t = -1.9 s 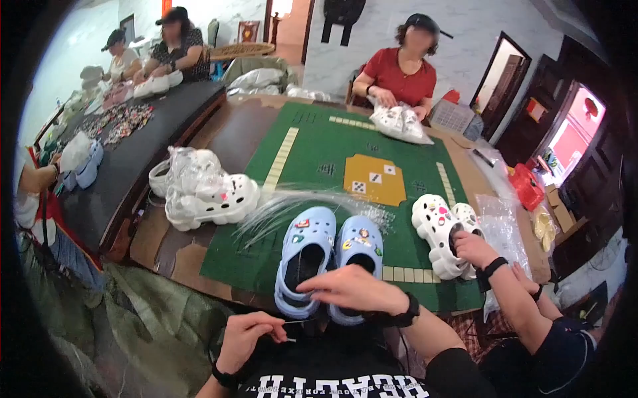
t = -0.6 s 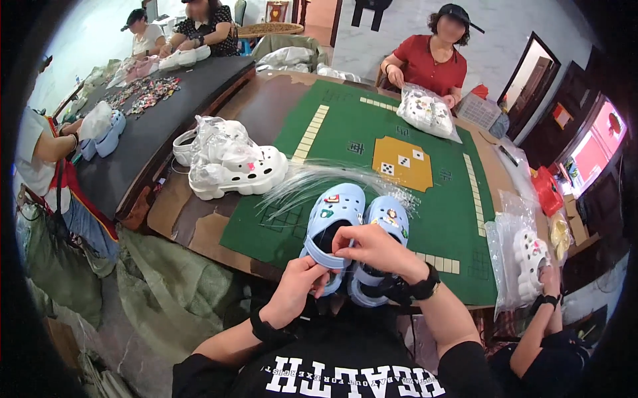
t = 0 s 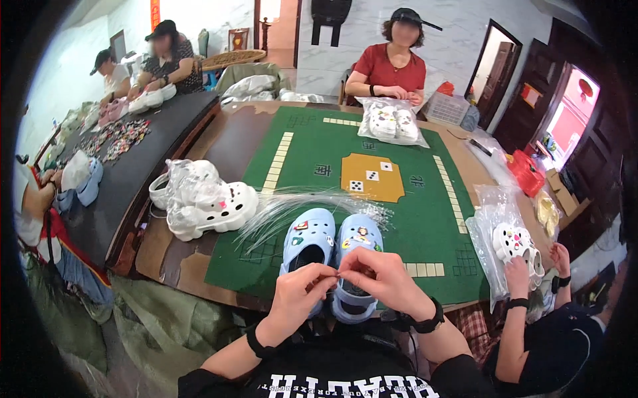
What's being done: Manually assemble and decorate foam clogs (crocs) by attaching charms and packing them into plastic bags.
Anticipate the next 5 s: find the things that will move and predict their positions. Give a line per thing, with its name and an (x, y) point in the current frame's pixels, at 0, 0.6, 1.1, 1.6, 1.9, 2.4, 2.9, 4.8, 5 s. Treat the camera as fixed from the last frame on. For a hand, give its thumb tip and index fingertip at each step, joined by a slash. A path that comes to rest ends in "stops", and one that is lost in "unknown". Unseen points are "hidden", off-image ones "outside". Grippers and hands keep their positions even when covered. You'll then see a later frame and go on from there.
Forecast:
thin clear plastic tie: (337, 274) (336, 296) (356, 276) (373, 288) (351, 288) (342, 287) (340, 287) (349, 290) (347, 291)
left hand: (333, 282)/(335, 274) (269, 263)/(275, 257) (315, 282)/(316, 270) (333, 293)/(328, 287) (343, 296)/(338, 291) (342, 294)/(340, 285) (334, 289)/(332, 285) (338, 293)/(338, 290) (339, 293)/(339, 290)
right hand: (345, 276)/(345, 270) (416, 309)/(401, 312) (398, 273)/(393, 274) (414, 279)/(415, 275) (367, 290)/(364, 280) (351, 298)/(344, 277) (343, 296)/(345, 283) (353, 293)/(354, 287) (351, 294)/(351, 289)

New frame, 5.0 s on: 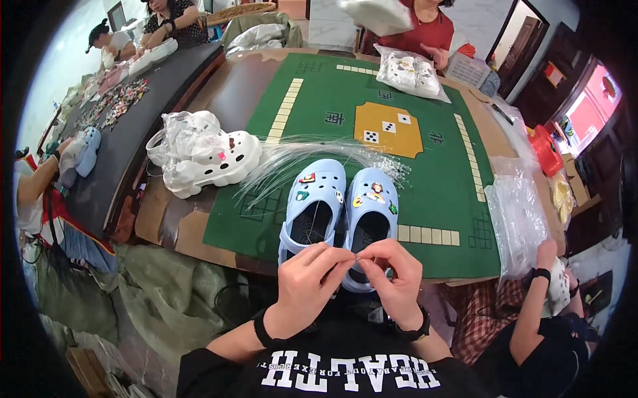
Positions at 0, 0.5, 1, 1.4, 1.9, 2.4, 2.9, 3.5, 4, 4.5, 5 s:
light blue clog: (314, 209) (314, 209) (314, 209) (314, 209) (314, 209) (314, 209) (314, 209) (442, 189) (467, 150) stops
light blue clog: (371, 217) (371, 217) (371, 217) (371, 217) (371, 217) (371, 217) (370, 220) (465, 158) (497, 164) stops
white clog with pink charms: (216, 162) (216, 162) (216, 162) (216, 162) (216, 162) (216, 162) (216, 162) (216, 162) (216, 162) (223, 162) (200, 168)
crumpled clear plastic bag: (188, 143) (188, 143) (188, 143) (188, 143) (188, 143) (188, 143) (188, 143) (188, 143) (188, 143) (202, 146) (184, 149)
thin clear plastic tie: (356, 258) (359, 256) (360, 259) (359, 258) (354, 263) (339, 263) hidden hidden hidden hidden hidden
left hand: (347, 260)/(348, 256) (350, 262)/(349, 258) (353, 263)/(351, 259) (352, 263)/(349, 259) (346, 265)/(347, 260) (331, 265)/(329, 264) (257, 242)/(261, 238) (259, 242)/(262, 240) (184, 167)/(170, 146) (187, 153)/(183, 151) (163, 160)/(162, 142)
right hand: (361, 261)/(361, 256) (366, 260)/(367, 253) (364, 262)/(365, 257) (364, 262)/(366, 258) (359, 269)/(363, 262) (347, 274)/(352, 263) (331, 274)/(323, 246) (486, 189)/(489, 176) (495, 178)/(495, 157) (465, 239)/(461, 231) (434, 259)/(434, 255)

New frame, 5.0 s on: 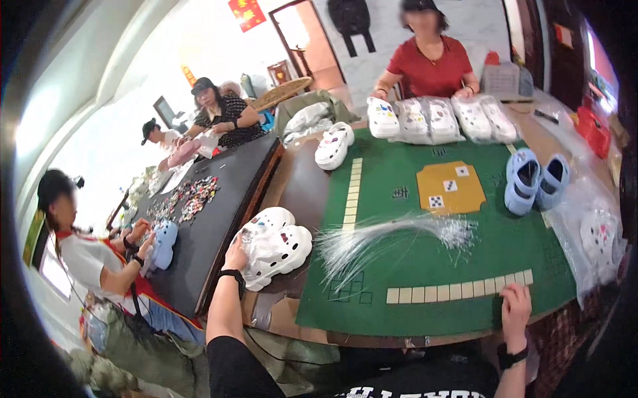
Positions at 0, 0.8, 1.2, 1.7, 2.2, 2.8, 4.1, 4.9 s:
white clog with blue charms: (267, 225) (299, 245) (370, 271) (386, 273) (392, 274) stops
white clog with pink charms: (279, 256) (335, 277) (412, 293) (430, 297) (440, 288) stops
crumpled clear plastic bag: (261, 242) (292, 269) (386, 283) (424, 284) (422, 286) (413, 298) (438, 305) (253, 278)
left hand: (242, 252)/(238, 236) (285, 313)/(287, 309) (360, 301)/(356, 296) (398, 310)/(376, 283) (380, 309)/(374, 296) (393, 313)/(377, 302) (354, 314)/(359, 285) (246, 310)/(225, 306)
right hand: (508, 299)/(507, 295) (490, 366)/(474, 367) (498, 367)/(486, 364) (477, 348)/(466, 340) (478, 359)/(462, 359) (468, 342)/(462, 315) (496, 301)/(494, 274) (473, 312)/(467, 305)

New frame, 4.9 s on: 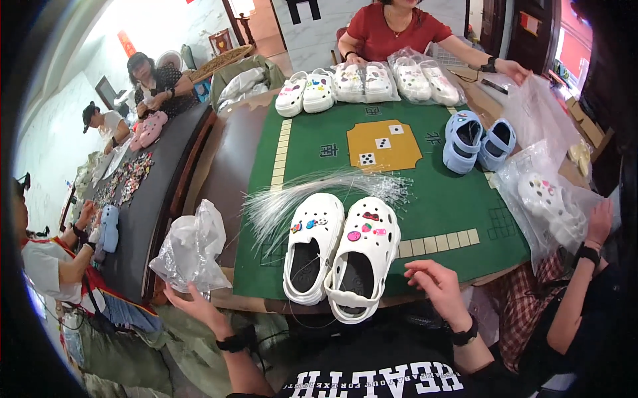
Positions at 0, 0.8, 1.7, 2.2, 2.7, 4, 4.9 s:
white clog with blue charms: (312, 247) (315, 236) (307, 224) (306, 235) stops
white clog with pink charms: (363, 259) (363, 259) (363, 259) (363, 259) (363, 259) (353, 232) (353, 231)
thin clear plastic tie: hidden hidden (439, 227) (420, 320) (398, 333) (346, 252) (367, 252)
left hand: (188, 285)/(169, 283) (333, 270)/(310, 260) (323, 244)/(312, 239) (406, 294)/(416, 284) (401, 308)/(408, 315) (360, 301)/(358, 267) (371, 277)/(378, 273)
right hand: (415, 275)/(407, 268) (397, 195)/(393, 191) (456, 235)/(458, 234) (442, 329)/(443, 326) (416, 294)/(404, 291) (349, 228)/(353, 225) (363, 231)/(368, 235)

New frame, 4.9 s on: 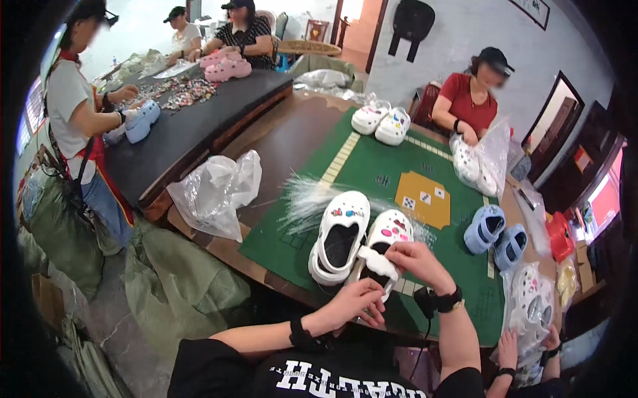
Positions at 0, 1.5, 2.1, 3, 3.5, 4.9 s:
white clog with blue charms: (339, 237) (339, 230) (356, 231) stops
thin clear plastic tie: (385, 274) (352, 252) (365, 257) (393, 257) (387, 265) (388, 266)
left hand: (379, 295)/(383, 295) (333, 255)/(339, 251) (329, 236)/(330, 233) (371, 258)/(371, 254) (377, 265)/(377, 262) (378, 267)/(380, 264)
right hand: (391, 255)/(392, 261) (365, 235)/(363, 231) (405, 276)/(405, 270) (414, 262)/(413, 256) (398, 268)/(401, 262) (396, 269)/(391, 267)

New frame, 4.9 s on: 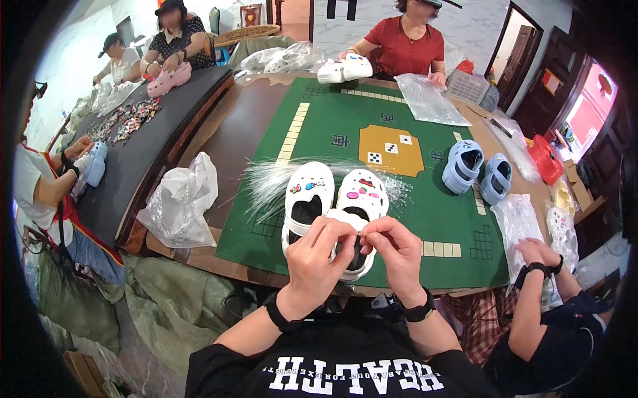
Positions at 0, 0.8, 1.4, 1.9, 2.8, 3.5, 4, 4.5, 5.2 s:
white clog with blue charms: (308, 204) (308, 204) (308, 204) (308, 204) (308, 204) (308, 204) (308, 204) (303, 209) (440, 202)
white clog with pink charms: (359, 214) (359, 214) (359, 214) (359, 214) (359, 214) (359, 214) (359, 214) (355, 220) (461, 186)
thin clear plastic tie: (359, 234) (361, 234) (367, 234) (371, 237) (368, 239) (362, 244) (346, 247) hidden hidden
left hand: (349, 238)/(348, 234) (352, 239)/(351, 235) (351, 238)/(348, 236) (351, 241)/(350, 237) (356, 243)/(355, 239) (355, 246)/(353, 243) (334, 266)/(337, 249) (252, 260)/(251, 248) (230, 229)/(224, 217)
right hand: (369, 235)/(363, 233) (369, 237)/(369, 228) (381, 237)/(385, 228) (390, 241)/(395, 233) (372, 244)/(376, 238) (367, 251)/(370, 242) (368, 256)/(366, 249) (321, 230)/(321, 219) (488, 196)/(486, 183)

